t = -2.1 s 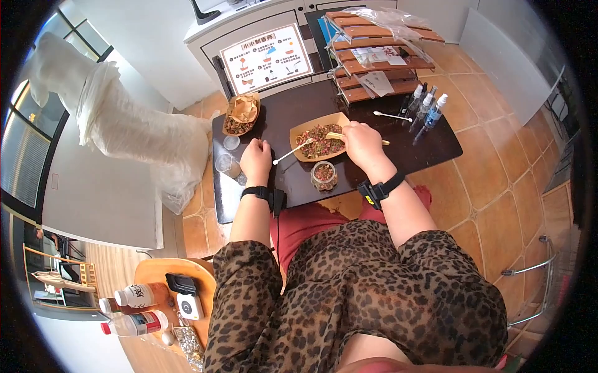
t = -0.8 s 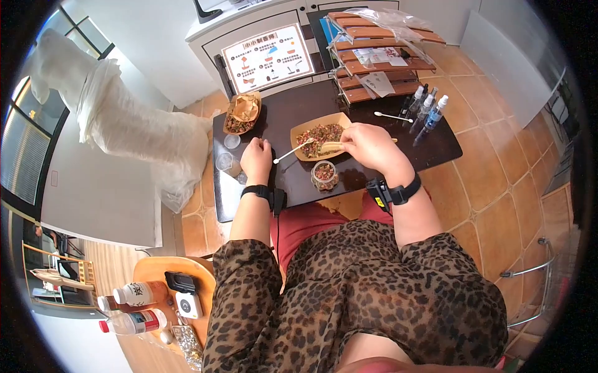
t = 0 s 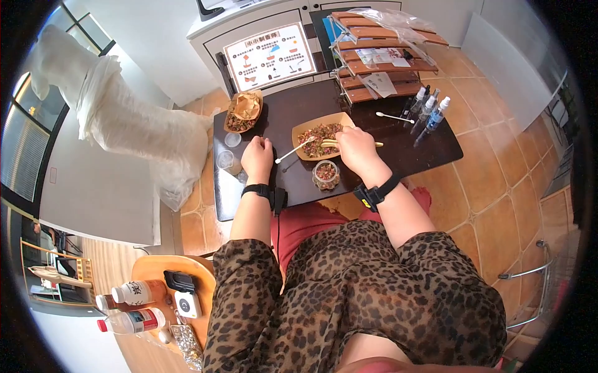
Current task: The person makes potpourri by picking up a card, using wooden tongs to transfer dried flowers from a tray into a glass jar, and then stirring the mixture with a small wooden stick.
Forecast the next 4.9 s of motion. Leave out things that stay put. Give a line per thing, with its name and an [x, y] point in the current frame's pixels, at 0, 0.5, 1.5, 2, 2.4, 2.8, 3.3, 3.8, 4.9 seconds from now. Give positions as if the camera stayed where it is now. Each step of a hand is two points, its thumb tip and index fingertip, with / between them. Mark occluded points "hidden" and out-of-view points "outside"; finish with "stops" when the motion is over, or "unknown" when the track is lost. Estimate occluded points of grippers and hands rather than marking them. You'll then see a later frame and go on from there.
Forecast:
wooden tongs: [338, 144] [344, 137] [351, 139] [343, 145] [342, 143] [346, 139] [342, 150] [345, 142] [347, 143]
right hand: [343, 142]/[342, 143] [346, 139]/[349, 137] [352, 141]/[357, 140] [349, 144]/[348, 144] [345, 144]/[348, 142] [348, 140]/[351, 138] [347, 151]/[350, 149] [348, 145]/[352, 142] [352, 142]/[352, 141]

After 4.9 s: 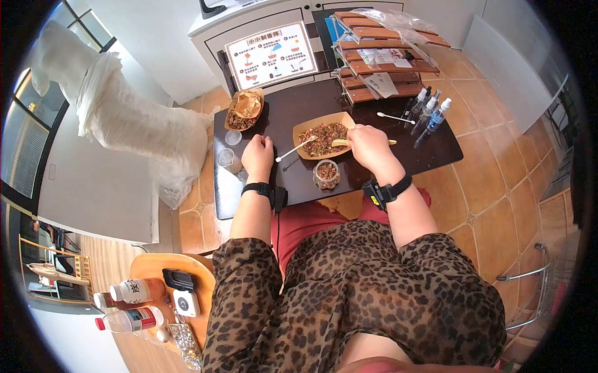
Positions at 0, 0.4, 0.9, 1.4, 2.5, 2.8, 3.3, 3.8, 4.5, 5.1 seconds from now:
wooden tongs: [349, 143] [347, 144] [342, 145] [358, 126] [360, 139] [360, 144] stops
small white stirring spoon: [295, 148] [295, 148] [295, 148] [295, 148] [295, 148] [295, 148] [287, 155] [285, 157] [324, 105] [354, 119]
left hand: [268, 138]/[263, 144] [268, 138]/[263, 144] [269, 137]/[263, 143] [268, 137]/[263, 143] [267, 139]/[264, 144] [267, 139]/[264, 145] [267, 141]/[264, 146] [270, 145]/[265, 151] [274, 148]/[268, 155] [273, 146]/[267, 156]
right hand: [353, 141]/[353, 141] [350, 145]/[353, 143] [348, 147]/[350, 143] [362, 126]/[363, 125] [310, 132]/[308, 123] [278, 158]/[279, 149] [287, 161]/[287, 158] [287, 156]/[285, 157] [322, 91]/[325, 96] [369, 111]/[363, 113]

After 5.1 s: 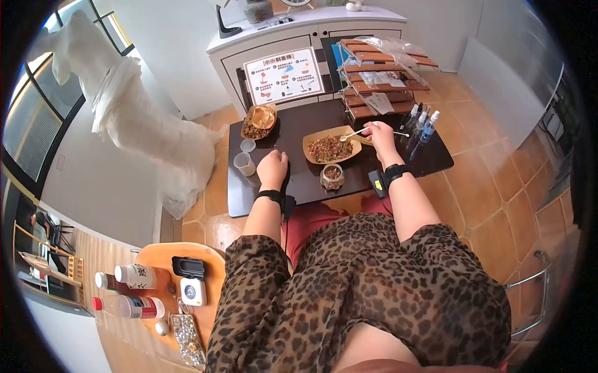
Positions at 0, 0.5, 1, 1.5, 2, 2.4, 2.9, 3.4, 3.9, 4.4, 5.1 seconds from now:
left hand: [285, 153]/[279, 162] [285, 152]/[279, 162] [284, 152]/[279, 161] [284, 152]/[278, 161] [284, 152]/[278, 161] [284, 152]/[278, 161] [306, 160]/[290, 155] [306, 160]/[290, 155] [292, 153]/[283, 157] stops
right hand: [368, 123]/[363, 126] [369, 120]/[364, 124] [354, 121]/[352, 125] [354, 124]/[351, 126] [356, 129]/[353, 129] [361, 128]/[360, 127] [359, 129]/[357, 130] [358, 123]/[355, 125] [359, 122]/[359, 122] [355, 132]/[355, 130] [356, 127]/[354, 130]

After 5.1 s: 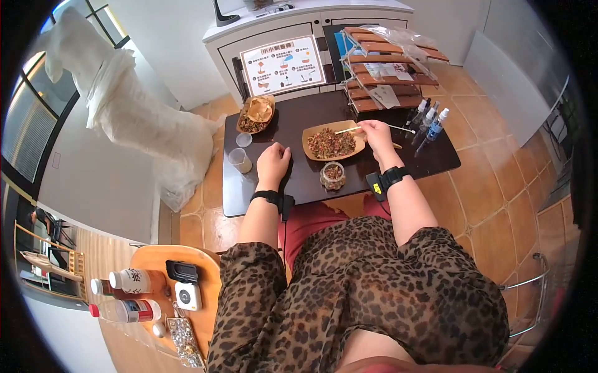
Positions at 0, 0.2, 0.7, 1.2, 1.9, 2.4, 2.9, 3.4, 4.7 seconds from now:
small white stirring spoon: [349, 130] [352, 129] [350, 131] [345, 154] [349, 128] [349, 130] [348, 131] [350, 125] [349, 154]
right hand: [359, 122]/[357, 125] [364, 123]/[360, 125] [365, 120]/[361, 123] [353, 137]/[351, 140] [367, 115]/[360, 118] [359, 124]/[357, 125] [360, 126]/[356, 125] [366, 121]/[362, 121] [362, 141]/[358, 143]

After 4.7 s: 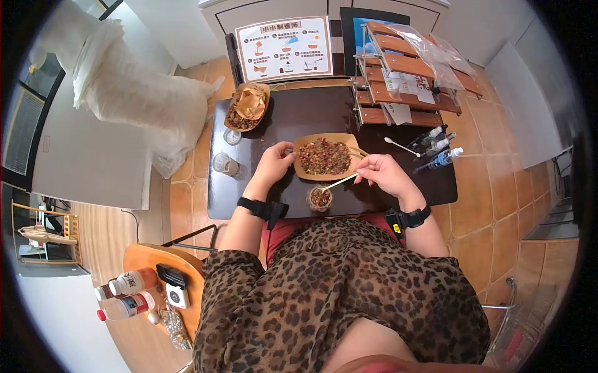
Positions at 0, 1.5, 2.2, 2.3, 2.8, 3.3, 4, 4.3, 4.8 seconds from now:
small white stirring spoon: [341, 182] [336, 152] [337, 145] [337, 146] [356, 138] [364, 140] [357, 143] stops
small glass jar: [320, 199] [320, 199] [320, 199] [320, 199] [323, 194] [331, 185] stops
left hand: [294, 154]/[293, 149] [298, 162]/[296, 150] [298, 181]/[298, 159] [305, 198]/[312, 171] [323, 205]/[334, 181] [332, 187]/[332, 166] [291, 135]/[288, 126] [295, 138]/[291, 130] [294, 138]/[291, 133]
right hand: [358, 170]/[354, 170] [361, 146]/[356, 144] [362, 139]/[357, 137] [362, 140]/[356, 139] [375, 137]/[372, 135] [372, 137]/[370, 134] [368, 137]/[367, 134] [367, 136]/[364, 136] [365, 135]/[359, 138]

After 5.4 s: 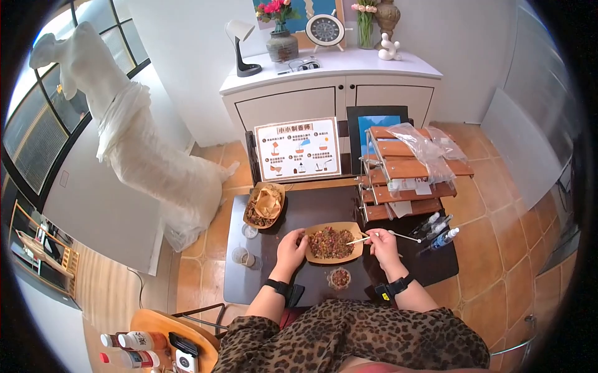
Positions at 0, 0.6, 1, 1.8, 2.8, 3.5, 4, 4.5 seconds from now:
small white stirring spoon: [359, 241] [363, 238] [366, 241] [352, 268] [363, 228] hidden hidden hidden
right hand: [371, 232]/[366, 234] [379, 229]/[372, 233] [383, 231]/[376, 235] [365, 259]/[360, 261] [379, 225]/[378, 224] [383, 235]/[384, 229] [376, 254]/[381, 244] [368, 251]/[369, 245]

